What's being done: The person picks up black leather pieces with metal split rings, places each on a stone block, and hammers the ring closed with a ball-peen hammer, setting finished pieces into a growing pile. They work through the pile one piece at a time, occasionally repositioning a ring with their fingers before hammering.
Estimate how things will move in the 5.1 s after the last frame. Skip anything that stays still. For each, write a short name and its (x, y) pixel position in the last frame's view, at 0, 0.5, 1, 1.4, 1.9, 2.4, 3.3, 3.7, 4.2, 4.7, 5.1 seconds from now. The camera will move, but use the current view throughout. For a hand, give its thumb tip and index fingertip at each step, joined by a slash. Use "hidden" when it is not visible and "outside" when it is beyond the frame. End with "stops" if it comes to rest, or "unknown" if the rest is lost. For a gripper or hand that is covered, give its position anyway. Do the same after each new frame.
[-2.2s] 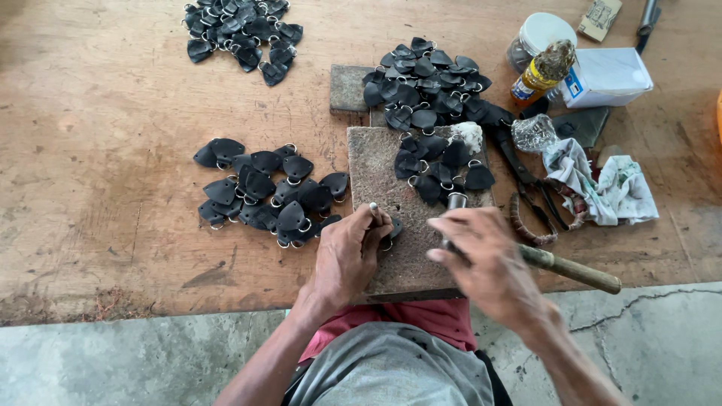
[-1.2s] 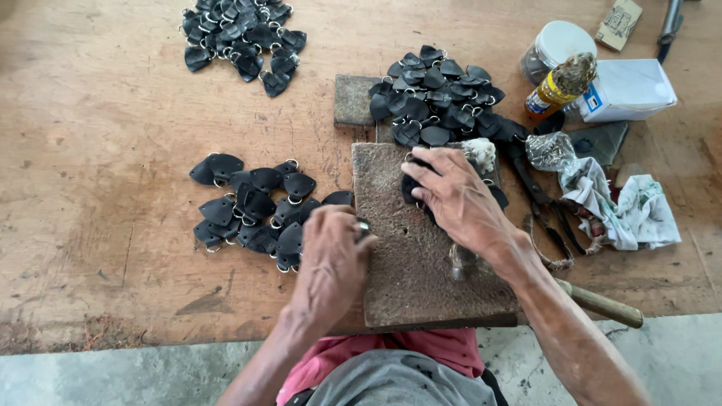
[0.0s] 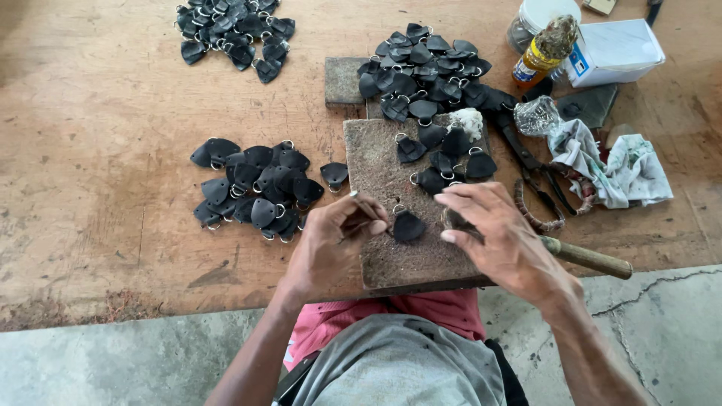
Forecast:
ball-peen hammer with wooden handle: (530, 240) (530, 240) (531, 241) (523, 243) (576, 197) (546, 220) (568, 231) (682, 264) (525, 189) (500, 173) (500, 173)
slim metal hole punch: (368, 209) (384, 205) (398, 216) (410, 225) (413, 223) (396, 194) (425, 211) (433, 215) (380, 191) (340, 220) (339, 220)
left hand: (382, 228)/(382, 219) (395, 224)/(390, 215) (399, 230)/(401, 223) (395, 240)/(406, 224) (398, 237)/(407, 226) (411, 213)/(404, 210) (427, 220)/(420, 219) (415, 228)/(428, 214) (397, 205)/(386, 206) (356, 226)/(353, 225) (357, 227)/(352, 225)
right hand: (440, 243)/(435, 198) (464, 250)/(478, 205) (469, 241)/(478, 215) (484, 243)/(487, 226) (523, 246)/(520, 247) (505, 219)/(508, 195) (539, 236)/(531, 203) (674, 272)/(666, 258) (470, 182)/(461, 149) (472, 237)/(451, 238) (424, 236)/(398, 222)

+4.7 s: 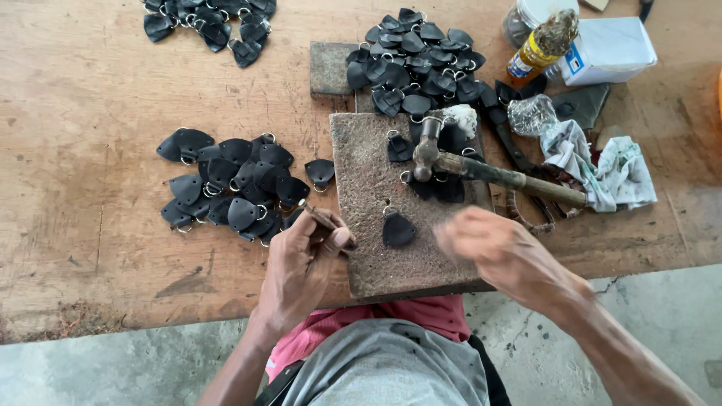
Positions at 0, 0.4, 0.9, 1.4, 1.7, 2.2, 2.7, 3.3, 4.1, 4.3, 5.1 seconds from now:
ball-peen hammer with wooden handle: (499, 176) (499, 176) (499, 176) (499, 176) (499, 176) (499, 176) (499, 176) (504, 185) (563, 151) outside (522, 225)
slim metal hole punch: (326, 222) (325, 222) (333, 215) (357, 205) (366, 202) (371, 200) (383, 208) (390, 209) (398, 209) stops
black leather tab with metal ring: (398, 230) (393, 225) (383, 222) (383, 226) (385, 228) (384, 229) (384, 233) (385, 237) stops
left hand: (344, 230)/(340, 228) (344, 231)/(339, 227) (352, 227)/(347, 225) (375, 220)/(367, 215) (382, 221)/(375, 216) (384, 221)/(377, 215) (389, 224)/(381, 221) (393, 222)/(385, 219) (389, 226)/(391, 220) stops
right hand: (462, 240)/(442, 241) (414, 239)/(387, 224) (409, 252)/(403, 227) (396, 278)/(385, 252) (400, 278)/(387, 248) (403, 280)/(386, 250) (442, 221)/(439, 208) (448, 173)/(455, 157) (554, 216)/(543, 215) outside (482, 224)/(481, 218)

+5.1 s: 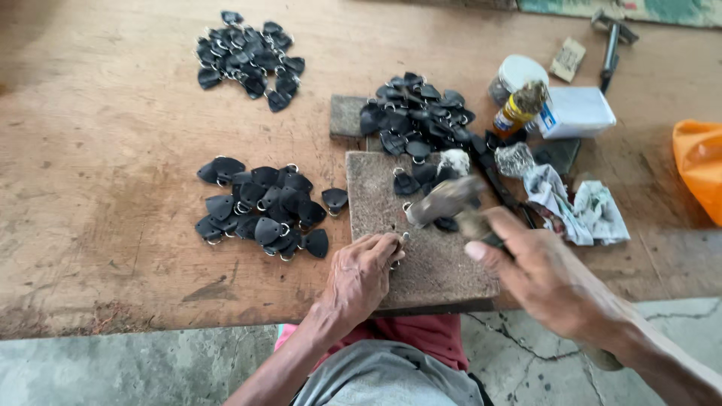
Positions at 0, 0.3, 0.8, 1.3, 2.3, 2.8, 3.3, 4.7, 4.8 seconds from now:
slim metal hole punch: (403, 241) (347, 224) (382, 240) (384, 225) (306, 198) (450, 147) (448, 143) (387, 240) (363, 233)
black leather tab with metal ring: (396, 256) (378, 237) (394, 253) (400, 258) (336, 215) stops
black leather tab with metal ring: (405, 184) (405, 184) (405, 184) (405, 184) (405, 184) (405, 184) (405, 184) (392, 254) (380, 246)
left hand: (392, 251)/(393, 244) (350, 224)/(360, 224) (391, 255)/(388, 250) (400, 244)/(381, 246) (350, 219)/(318, 200) (447, 160)/(450, 159) (451, 165)/(446, 154) (401, 269)/(381, 240) (391, 266)/(366, 239)
right hand: (474, 249)/(474, 244) (475, 245)/(471, 215) (424, 284)/(415, 255) (404, 292)/(399, 271) (405, 288)/(407, 277) (402, 306)/(403, 289) (401, 311)/(402, 294) (417, 281)/(413, 266) (414, 275)/(411, 260)

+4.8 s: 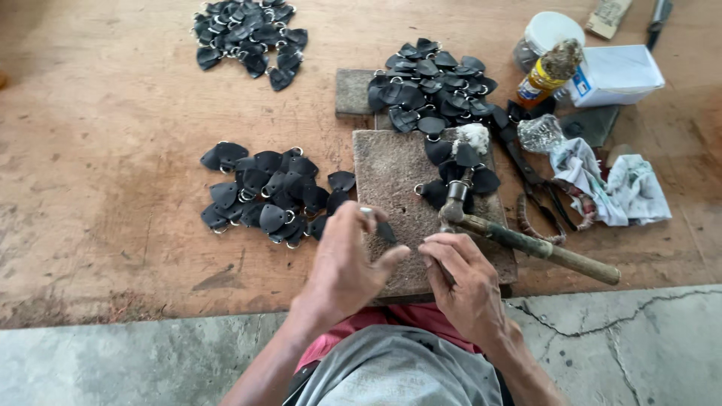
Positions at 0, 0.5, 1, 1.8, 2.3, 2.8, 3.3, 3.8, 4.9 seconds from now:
ball-peen hammer with wooden handle: (526, 242) (526, 242) (526, 242) (527, 242) (526, 246) (714, 260) (523, 236) (565, 238) (515, 237)
slim metal hole punch: (369, 218) (333, 225) (357, 218) (386, 216) (396, 222) (410, 224) (380, 205) (409, 203) (427, 221)
black leather tab with metal ring: (386, 232) (396, 235) (405, 237) (407, 236) (408, 235) (413, 232) (407, 231) (412, 234) hidden
left hand: (400, 251)/(373, 223) (349, 236)/(338, 226) (368, 225)/(363, 212) (397, 233)/(388, 224) (401, 234)/(395, 230) (397, 235)/(403, 228) (399, 221)/(383, 217) (421, 222)/(411, 215) (420, 223)/(420, 222)
right hand: (426, 260)/(422, 244) (381, 246)/(389, 214) (401, 257)/(401, 219) (466, 244)/(475, 204) (481, 230)/(489, 222) (705, 240)/(668, 211) (489, 242)/(475, 214) (538, 238)/(521, 210) (501, 252)/(507, 238)

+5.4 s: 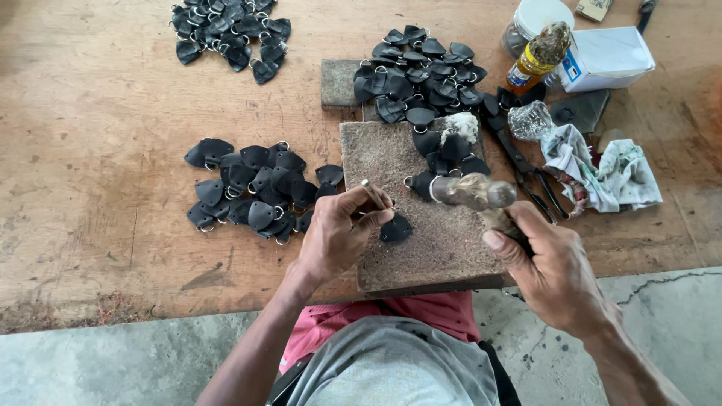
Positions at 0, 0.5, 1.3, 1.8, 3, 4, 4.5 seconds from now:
ball-peen hammer with wooden handle: (514, 231) (512, 228) (507, 214) stops
slim metal hole punch: (376, 197) (378, 191) (350, 208) (362, 196) (378, 198) (392, 208) (396, 214)
black leather tab with metal ring: (395, 229) (399, 224) (397, 209) (394, 222) (394, 230) stops
left hand: (389, 213)/(385, 208) (386, 210)/(375, 208) (362, 224)/(351, 217) (379, 213)/(373, 208) (391, 218)/(382, 210) (399, 223)/(390, 221) (399, 226)/(393, 221)
right hand: (490, 239)/(500, 239) (465, 222)/(459, 188) (387, 241)/(377, 216) (405, 257)/(403, 238) (410, 278)/(395, 249) (471, 208)/(481, 184) (463, 215)/(471, 194)

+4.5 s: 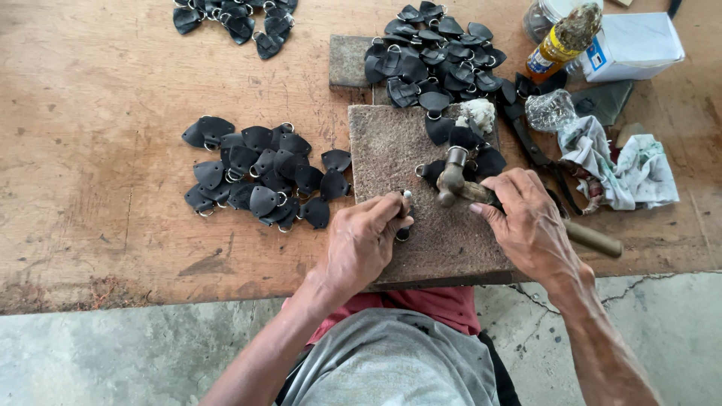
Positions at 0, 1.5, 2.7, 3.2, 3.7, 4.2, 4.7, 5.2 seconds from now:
ball-peen hammer with wooden handle: (526, 212) outside (533, 224) stops
slim metal hole punch: (405, 204) (418, 200) (395, 205) (382, 209) (317, 182) (309, 185) (338, 190) (380, 176)
black leather tab with metal ring: (403, 226) (411, 219) (410, 225) (401, 225) (336, 194) (338, 184) hidden hidden
black leather tab with metal ring: (433, 174) (433, 174) (433, 174) (433, 174) (433, 174) (398, 195) (396, 203) (400, 205)
left hand: (407, 217)/(402, 211) (410, 215)/(409, 209) (407, 216)/(396, 210) (392, 229)/(381, 204) (349, 216)/(315, 186) (327, 199)/(321, 189) (359, 200)/(351, 194) (394, 197)/(385, 189)
right hand: (472, 206)/(482, 185) outside (412, 271)/(401, 242) (429, 255)/(434, 239) (428, 214)/(445, 176) (414, 227)/(395, 214) (385, 223)/(397, 185) (402, 261)/(397, 230)

